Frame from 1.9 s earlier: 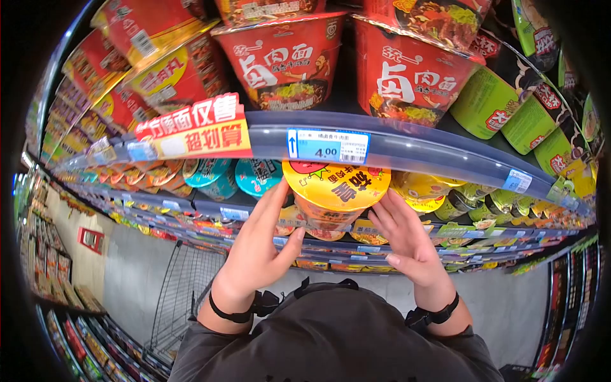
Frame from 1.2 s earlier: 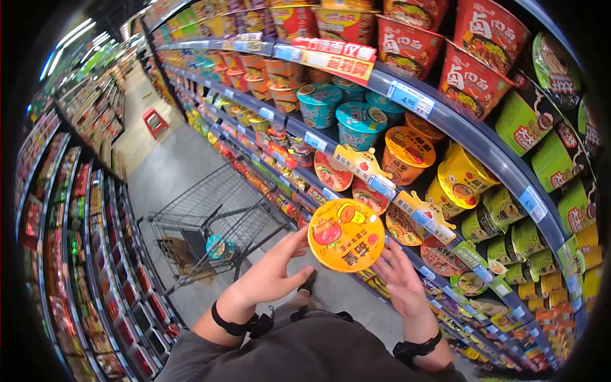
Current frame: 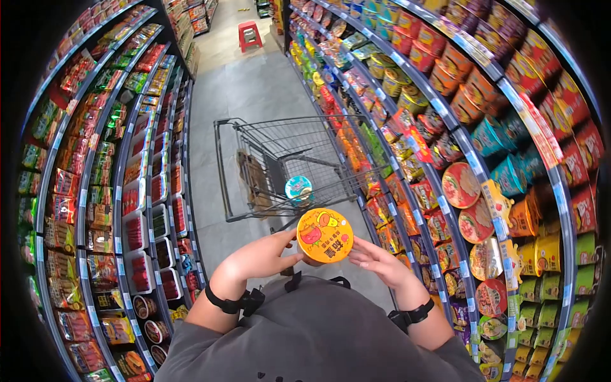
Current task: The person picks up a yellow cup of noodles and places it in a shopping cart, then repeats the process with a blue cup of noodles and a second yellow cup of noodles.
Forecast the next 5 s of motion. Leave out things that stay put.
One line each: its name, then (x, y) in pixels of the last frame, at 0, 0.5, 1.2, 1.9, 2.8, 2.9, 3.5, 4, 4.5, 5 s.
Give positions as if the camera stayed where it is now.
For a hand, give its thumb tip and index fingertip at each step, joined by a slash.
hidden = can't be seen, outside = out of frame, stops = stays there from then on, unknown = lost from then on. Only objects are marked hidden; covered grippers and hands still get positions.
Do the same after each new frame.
orange noodle cup: (324, 237) (267, 207) (276, 172) (294, 182) stops
left hand: (303, 259)/(302, 229) (242, 221)/(246, 205) (259, 179)/(259, 177) (286, 189)/(284, 192) (254, 189)/(255, 185) (246, 197)/(249, 193) (252, 212)/(254, 203) (331, 225)/(330, 215) (412, 281)/(414, 269) (461, 291)/(467, 284)
right hand: (362, 264)/(352, 237) (294, 221)/(291, 209) (304, 172)/(296, 168) (312, 178)/(307, 177) (325, 185)/(320, 184) (334, 202)/(328, 199) (365, 248)/(361, 242) (407, 315)/(405, 307) (430, 365)/(430, 357) (469, 357)/(470, 347)

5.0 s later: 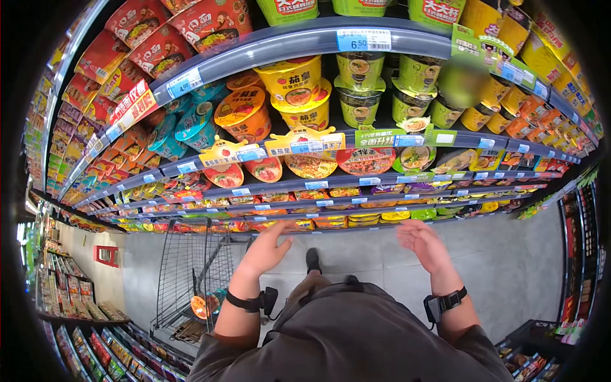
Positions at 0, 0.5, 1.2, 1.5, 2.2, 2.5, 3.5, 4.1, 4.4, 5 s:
yellow tomato-egg noodle cup: (290, 82) (290, 82) (289, 93) (291, 102) (312, 241) (257, 266) (174, 328) (168, 296) (184, 279) (229, 281)
left hand: (293, 241)/(294, 225) (246, 127)/(246, 104) (260, 111)/(254, 80) (258, 144)/(247, 105) (278, 266)/(273, 237) (237, 293)/(224, 266) (173, 350)/(165, 337) (161, 311)/(161, 304) (175, 286)/(177, 283) (216, 284)/(220, 289)
right hand: (416, 231)/(405, 222) (362, 139)/(346, 115) (320, 111)/(306, 84) (341, 154)/(320, 121) (370, 260)/(351, 232) (298, 280)/(285, 257) (170, 327)/(175, 318) (163, 286)/(169, 285) (176, 270)/(182, 270) (225, 273)/(228, 270)

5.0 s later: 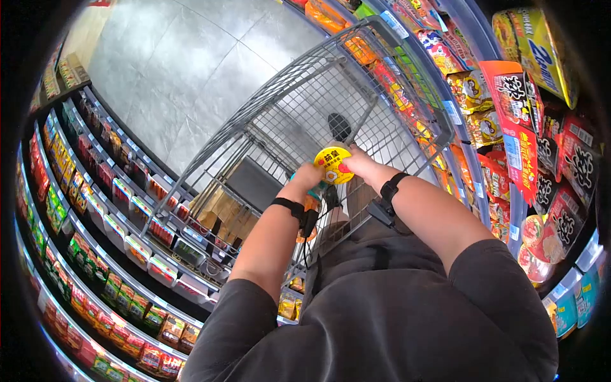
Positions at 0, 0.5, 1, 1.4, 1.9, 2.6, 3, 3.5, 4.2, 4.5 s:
left hand: (322, 169)/(315, 171) (320, 164)/(315, 159) (252, 252)/(248, 235) (251, 301)/(245, 288) (286, 310)/(282, 294) (393, 318)/(399, 303) (449, 323)/(457, 312) (460, 327)/(469, 317) (527, 341)/(542, 336) (533, 333)/(550, 324)
right hand: (345, 159)/(346, 150) (344, 161)/(341, 161) (343, 187)/(340, 183) (379, 242)/(371, 233) (424, 287)/(419, 278) (449, 315)/(448, 308) (454, 320)/(454, 314) (465, 315)/(466, 310) (509, 353)/(517, 346) (519, 350)/(530, 346)

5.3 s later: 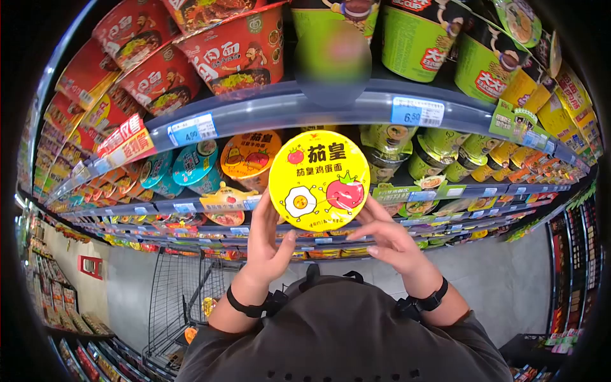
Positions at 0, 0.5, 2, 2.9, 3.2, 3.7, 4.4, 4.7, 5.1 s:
yellow tomato-egg noodle cup: (319, 181) (336, 281) (180, 356) (179, 310) (197, 308) stops
left hand: (292, 234)/(270, 188) (312, 320)/(305, 284) (181, 374)/(173, 362) (173, 317)/(174, 314) (192, 312)/(193, 314) (194, 313)/(197, 315) (174, 353)/(173, 349) (190, 376)/(188, 372) (186, 364)/(183, 358)
right hand: (368, 251)/(351, 238) (389, 315)/(372, 304) (181, 353)/(183, 343) (177, 300)/(181, 301) (192, 301)/(196, 303) (196, 301)/(201, 303) (182, 301)/(188, 304) (196, 300)/(198, 301) (232, 301)/(233, 303)

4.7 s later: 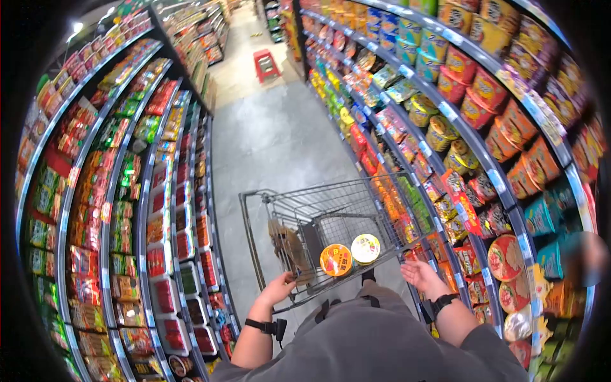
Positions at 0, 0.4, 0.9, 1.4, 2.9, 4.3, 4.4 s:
orange noodle cup: (563, 300) (563, 300) (563, 300) (563, 300) (562, 301) (491, 368) (482, 365)
left hand: (294, 284)/(292, 274) (322, 282)/(322, 270) (362, 281)/(365, 273) (465, 325)/(470, 317) (557, 297)/(566, 284) (482, 363)/(494, 343) (472, 361)/(482, 344)
right hand: (411, 262)/(406, 262) (439, 307)/(433, 305) (458, 367)/(454, 362) outside (559, 328)/(569, 310) outside/(497, 376) outside/(492, 370)

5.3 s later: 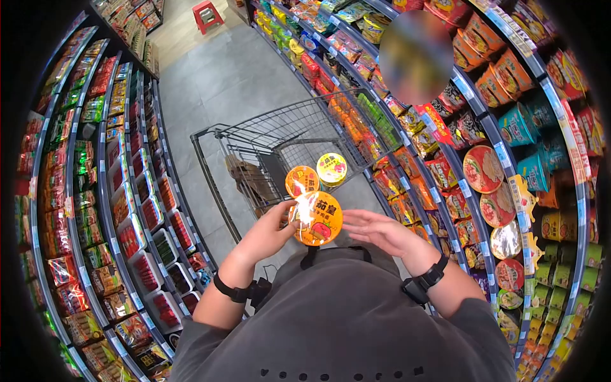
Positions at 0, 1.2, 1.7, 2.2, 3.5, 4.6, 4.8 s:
orange noodle cup: (315, 218) (333, 161) stops
left hand: (299, 224)/(295, 204) (321, 153)/(315, 156) (322, 155)/(315, 157) (298, 156)/(294, 152) (364, 193)/(367, 187) (476, 219)/(479, 208) (498, 193)/(504, 183)
right hand: (362, 225)/(344, 212) (353, 153)/(345, 153) (354, 152)/(346, 153) (372, 143)/(364, 144) (451, 266)/(450, 267) (501, 290)/(504, 288) (515, 273)/(520, 271)

